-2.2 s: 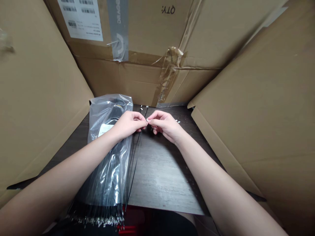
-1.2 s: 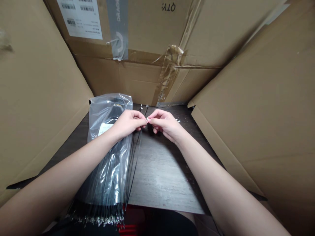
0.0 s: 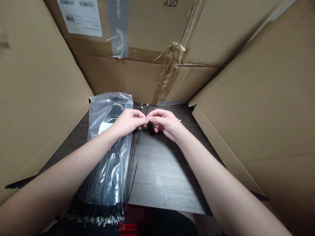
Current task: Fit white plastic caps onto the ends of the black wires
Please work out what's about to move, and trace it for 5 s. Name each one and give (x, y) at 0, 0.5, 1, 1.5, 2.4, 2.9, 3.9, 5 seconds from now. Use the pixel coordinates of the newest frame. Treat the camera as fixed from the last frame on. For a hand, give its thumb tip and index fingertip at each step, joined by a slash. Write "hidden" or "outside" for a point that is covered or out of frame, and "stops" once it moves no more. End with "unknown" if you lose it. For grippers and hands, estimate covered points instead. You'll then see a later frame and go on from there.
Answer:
small white plastic cap: (148, 118) (148, 118) (148, 118) (148, 118) (151, 111) stops
left hand: (149, 122)/(148, 124) (148, 122)/(147, 124) (148, 121)/(147, 123) (148, 120)/(147, 122) (152, 115)/(149, 115) (153, 116)/(150, 117) (151, 118)/(147, 118) (152, 116)/(149, 117)
right hand: (147, 119)/(149, 118) (147, 119)/(149, 118) (146, 120)/(150, 118) (146, 119)/(149, 118) (151, 112)/(151, 113) (153, 110)/(152, 114) (149, 116)/(153, 119) (150, 115)/(156, 114)

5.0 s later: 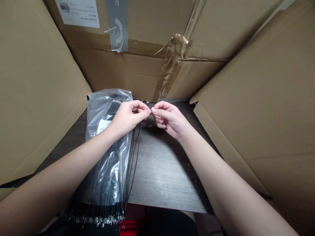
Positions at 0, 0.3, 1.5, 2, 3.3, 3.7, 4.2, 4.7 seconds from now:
right hand: (151, 111)/(156, 110) (150, 113)/(152, 109) (148, 114)/(152, 111) (147, 113)/(151, 111) stops

